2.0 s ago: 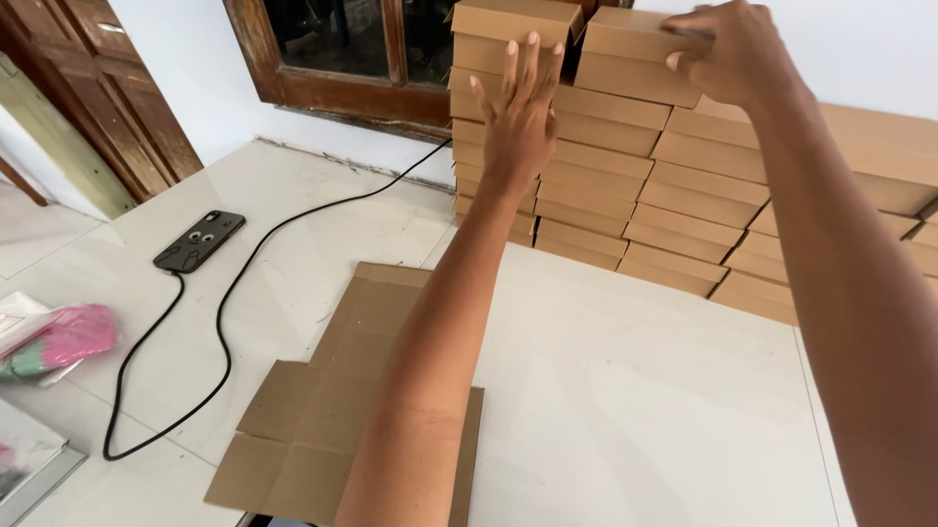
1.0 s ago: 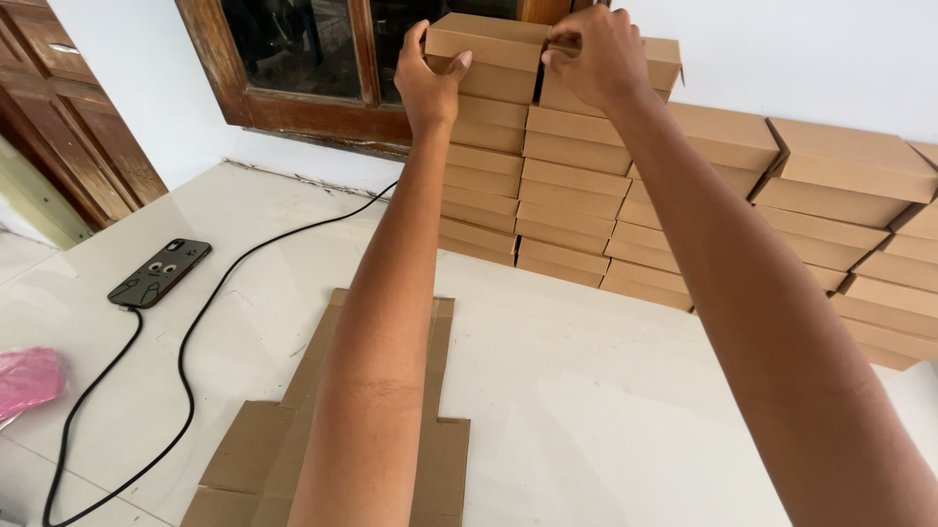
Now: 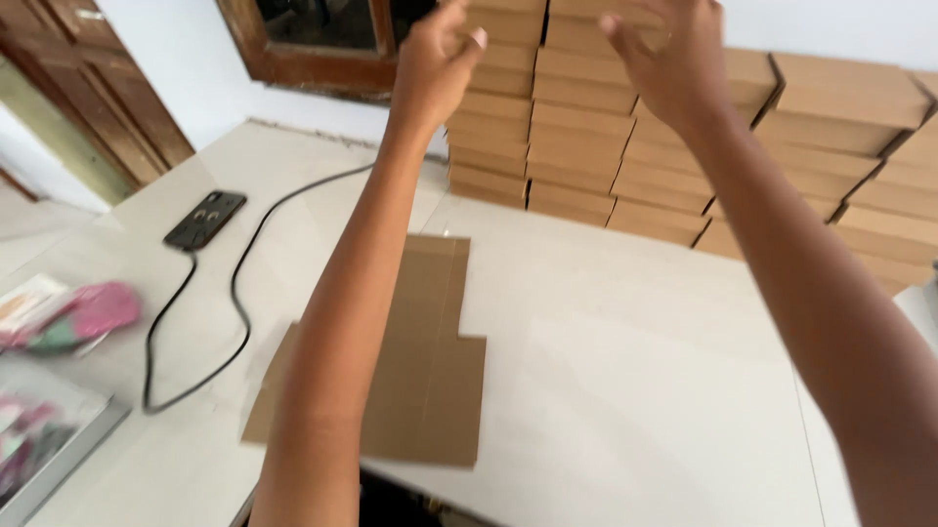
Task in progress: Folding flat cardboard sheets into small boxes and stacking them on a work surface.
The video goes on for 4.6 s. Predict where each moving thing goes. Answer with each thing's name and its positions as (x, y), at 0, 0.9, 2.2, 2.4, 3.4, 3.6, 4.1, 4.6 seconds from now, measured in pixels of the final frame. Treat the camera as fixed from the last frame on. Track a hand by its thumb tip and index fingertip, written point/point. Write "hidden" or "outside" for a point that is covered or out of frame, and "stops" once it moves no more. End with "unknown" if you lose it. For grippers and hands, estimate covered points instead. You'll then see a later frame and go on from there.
flat cardboard box blank: (399, 359) (415, 409) outside outside outside outside outside outside
flat cardboard box blank: hidden (388, 412) (388, 412) (388, 412) (432, 412) (419, 434) stops
left hand: (485, 38)/(473, 2) (445, 513)/(431, 434) outside/(640, 519) outside (416, 468)/(409, 465) outside/(557, 503) outside outside
right hand: (620, 44)/(621, 35) (463, 481)/(458, 454) outside outside outside outside outside outside

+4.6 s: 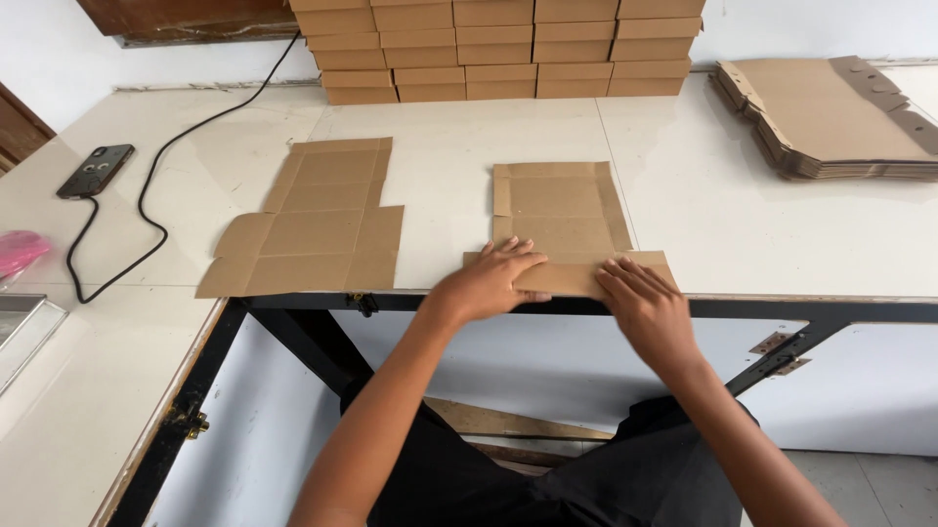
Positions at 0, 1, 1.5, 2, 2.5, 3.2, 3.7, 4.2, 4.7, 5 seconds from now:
flat cardboard box blank: (563, 230) (557, 220) (557, 219) (561, 216) (563, 212) (559, 222) (559, 255) (557, 238) (563, 224) (567, 222)
left hand: (554, 294)/(545, 263) (535, 229)/(539, 206) (538, 234)/(537, 207) (552, 240)/(548, 211) (570, 238)/(562, 208) (510, 249)/(519, 192) (530, 310)/(541, 269) (555, 322)/(583, 280) (578, 290)/(584, 253) (567, 264)/(567, 206)
right hand: (591, 292)/(598, 273) (572, 230)/(571, 207) (577, 237)/(586, 212) (578, 239)/(584, 213) (567, 244)/(568, 216) (620, 248)/(613, 187) (630, 323)/(630, 263) (621, 184)/(623, 190) (556, 159)/(561, 119) (551, 156)/(555, 128)

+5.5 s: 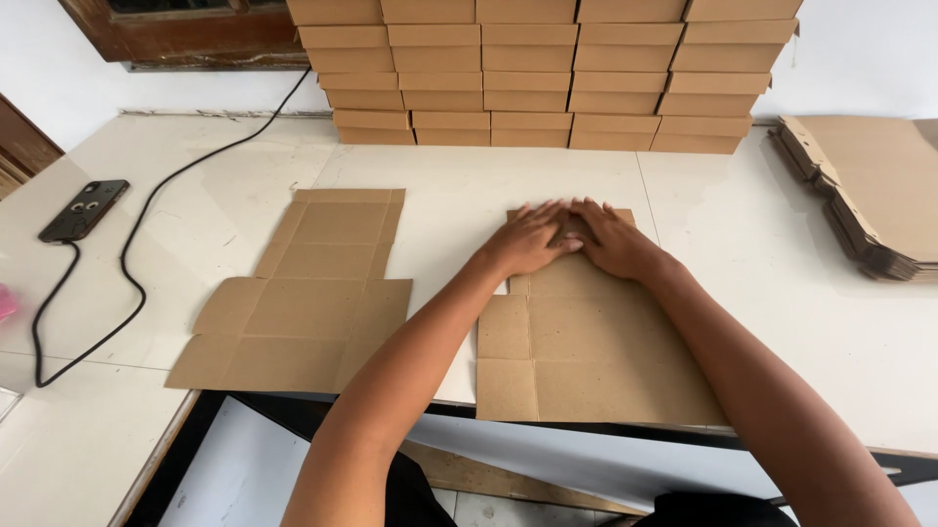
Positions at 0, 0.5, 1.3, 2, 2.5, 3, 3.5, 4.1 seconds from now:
flat cardboard box blank: (589, 315) (595, 318) (594, 326) (579, 309) stops
left hand: (584, 240)/(569, 210) (560, 227)/(566, 213) (536, 223)/(523, 217) (529, 253)/(558, 243) (568, 255)/(566, 223) (541, 249)/(539, 221) (594, 262)/(582, 228) (564, 279)/(532, 233)
right hand: (574, 235)/(569, 213) (580, 231)/(581, 213) (602, 218)/(608, 220) (619, 255)/(612, 249) (609, 269)/(601, 270) (600, 250)/(605, 223) (607, 250)/(598, 222) (617, 265)/(620, 240)

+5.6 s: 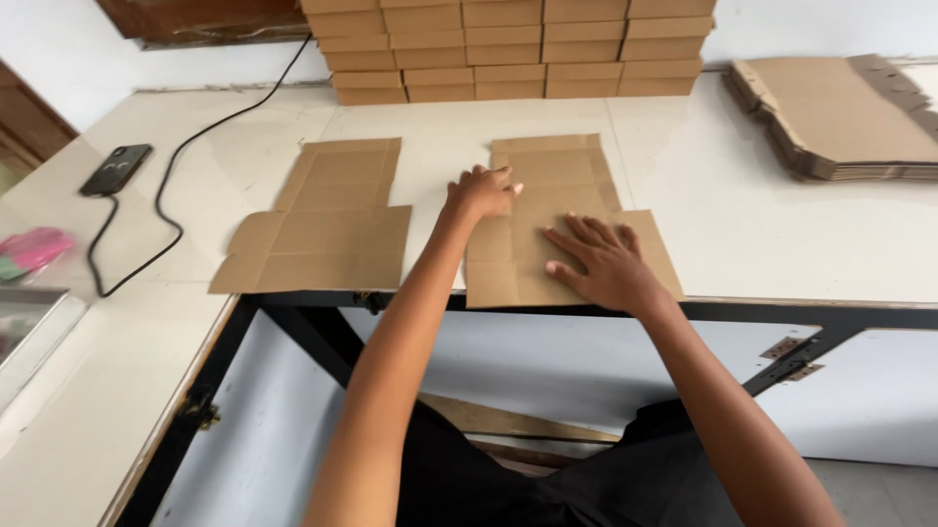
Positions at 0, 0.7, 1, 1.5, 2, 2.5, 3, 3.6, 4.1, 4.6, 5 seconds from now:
left hand: (511, 183)/(506, 169) (544, 292)/(530, 248) (545, 298)/(546, 279) (556, 275)/(525, 251) (518, 306)/(524, 301) (492, 214)/(472, 218) (490, 181)/(486, 215) (539, 266)/(515, 229) (541, 268)/(523, 241) (536, 273)/(534, 270) (523, 245)/(508, 226)
right hand: (544, 265)/(545, 234) (555, 255)/(550, 225) (540, 272)/(530, 246) (544, 281)/(537, 230) (536, 268)/(536, 225) (536, 271)/(535, 228) (538, 270)/(538, 226) (542, 256)/(531, 239) (510, 220)/(513, 224) (508, 228)/(502, 210) (543, 263)/(535, 238)

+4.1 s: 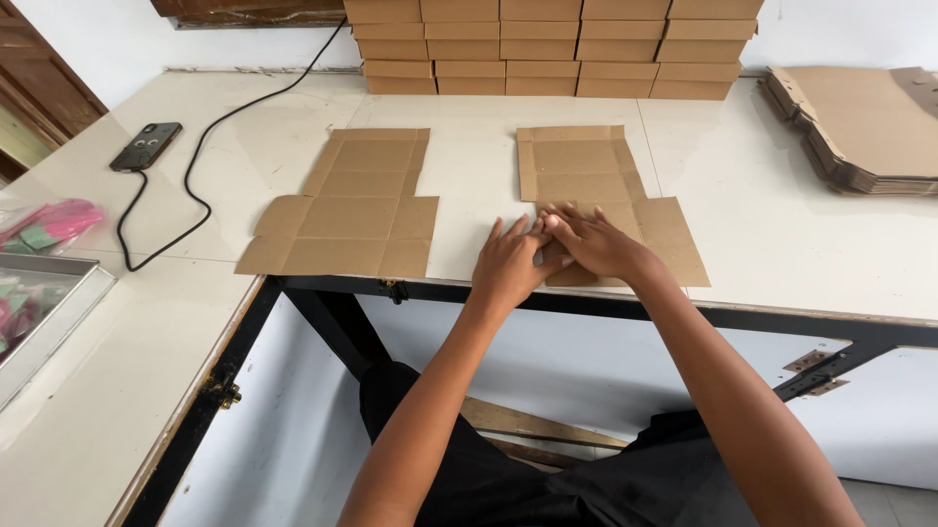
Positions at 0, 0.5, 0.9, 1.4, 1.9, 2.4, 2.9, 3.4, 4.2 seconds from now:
left hand: (571, 260)/(552, 232) (565, 265)/(561, 262) (553, 236)/(537, 217) (569, 208)/(559, 186) (585, 206)/(560, 186) (562, 175)/(522, 141) (568, 170)/(557, 145) (574, 159)/(557, 142) (551, 130)/(525, 127)
right hand: (543, 209)/(542, 214) (538, 218)/(531, 200) (572, 255)/(564, 230) (574, 251)/(565, 230) (575, 253)/(564, 232) (579, 255)/(566, 231) (579, 254)/(566, 230) (577, 258)/(564, 233) (574, 267)/(561, 235)

